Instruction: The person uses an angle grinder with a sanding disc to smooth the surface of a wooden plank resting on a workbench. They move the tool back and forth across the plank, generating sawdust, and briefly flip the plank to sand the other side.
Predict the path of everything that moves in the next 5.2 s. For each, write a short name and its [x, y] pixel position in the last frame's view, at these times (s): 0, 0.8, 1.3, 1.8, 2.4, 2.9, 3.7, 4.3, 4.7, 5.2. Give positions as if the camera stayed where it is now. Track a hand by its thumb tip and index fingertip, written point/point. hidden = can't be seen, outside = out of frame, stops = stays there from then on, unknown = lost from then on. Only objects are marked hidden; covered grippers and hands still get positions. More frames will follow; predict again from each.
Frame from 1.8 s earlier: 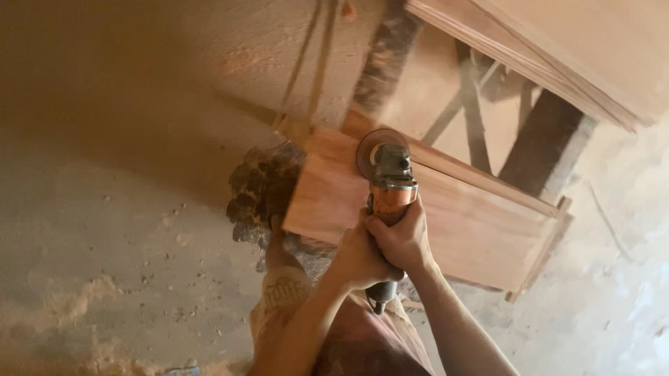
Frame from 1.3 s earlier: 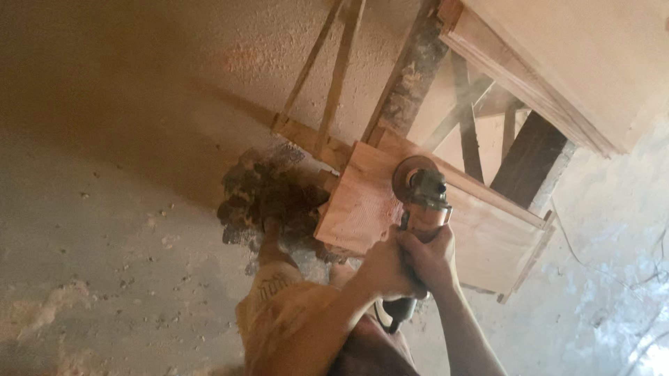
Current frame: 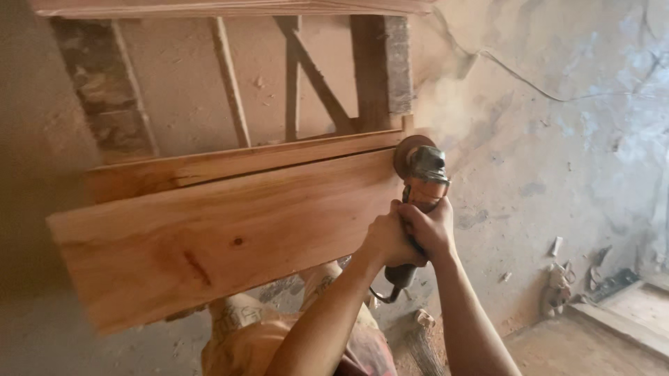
orange angle grinder with sanding disc: [425, 188] [160, 221] [174, 224] [354, 218] [421, 220] [306, 240] [413, 193] [425, 164] [402, 173] [368, 200]
left hand: [425, 263]/[402, 214] [224, 290]/[205, 244] [237, 295]/[229, 253] [368, 296]/[350, 256] [408, 289]/[392, 252] [342, 299]/[323, 270] [419, 254]/[404, 233] [435, 229]/[414, 198] [432, 233]/[412, 206] [392, 263]/[381, 238]
right hand: [403, 205]/[410, 207] [150, 255]/[182, 216] [169, 264]/[197, 217] [326, 242]/[347, 222] [399, 234]/[404, 228] [300, 267]/[318, 232] [406, 206]/[420, 191] [418, 178]/[432, 165] [398, 192]/[404, 177] [382, 215]/[391, 196]

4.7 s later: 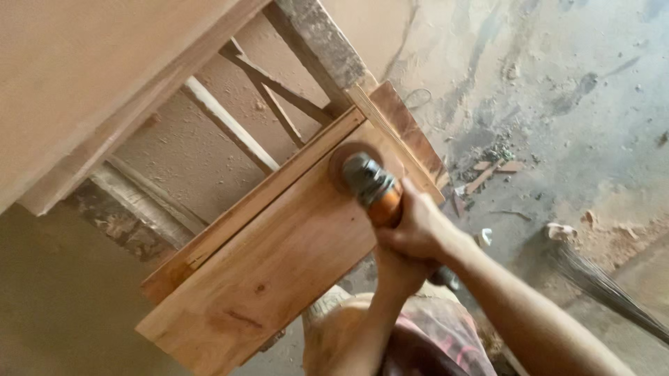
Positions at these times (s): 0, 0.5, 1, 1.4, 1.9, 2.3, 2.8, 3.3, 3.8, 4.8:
orange angle grinder with sanding disc: [382, 197] [366, 239] [430, 208] [391, 228] [439, 208] [433, 196] [425, 203] [393, 237] [370, 243] [260, 311]
left hand: [447, 253]/[416, 222] [432, 281]/[410, 257] [481, 265]/[447, 236] [460, 271]/[432, 244] [479, 271]/[457, 248] [477, 255]/[447, 229] [479, 260]/[456, 241] [466, 281]/[441, 257] [433, 283]/[416, 267] [321, 354]/[280, 316]
right hand: [382, 232]/[390, 193] [377, 266]/[383, 228] [420, 235]/[430, 206] [397, 254]/[403, 218] [428, 236]/[437, 204] [427, 221]/[439, 189] [423, 234]/[431, 201] [406, 265]/[407, 230] [383, 277]/[390, 240] [251, 345]/[258, 301]

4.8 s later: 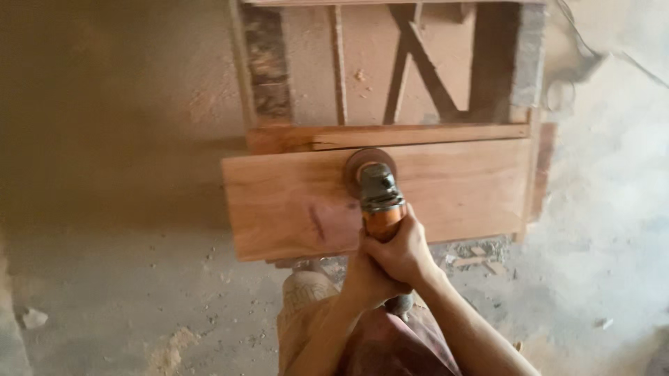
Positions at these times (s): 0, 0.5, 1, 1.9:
orange angle grinder with sanding disc: [384, 213] [437, 211] [582, 202] [554, 325]
left hand: [415, 283]/[387, 232] [476, 285]/[454, 245] [567, 264]/[544, 238] [549, 366]/[543, 324]
right hand: [363, 234]/[387, 204] [426, 237]/[445, 204] [557, 215]/[568, 200] [567, 375]/[557, 322]

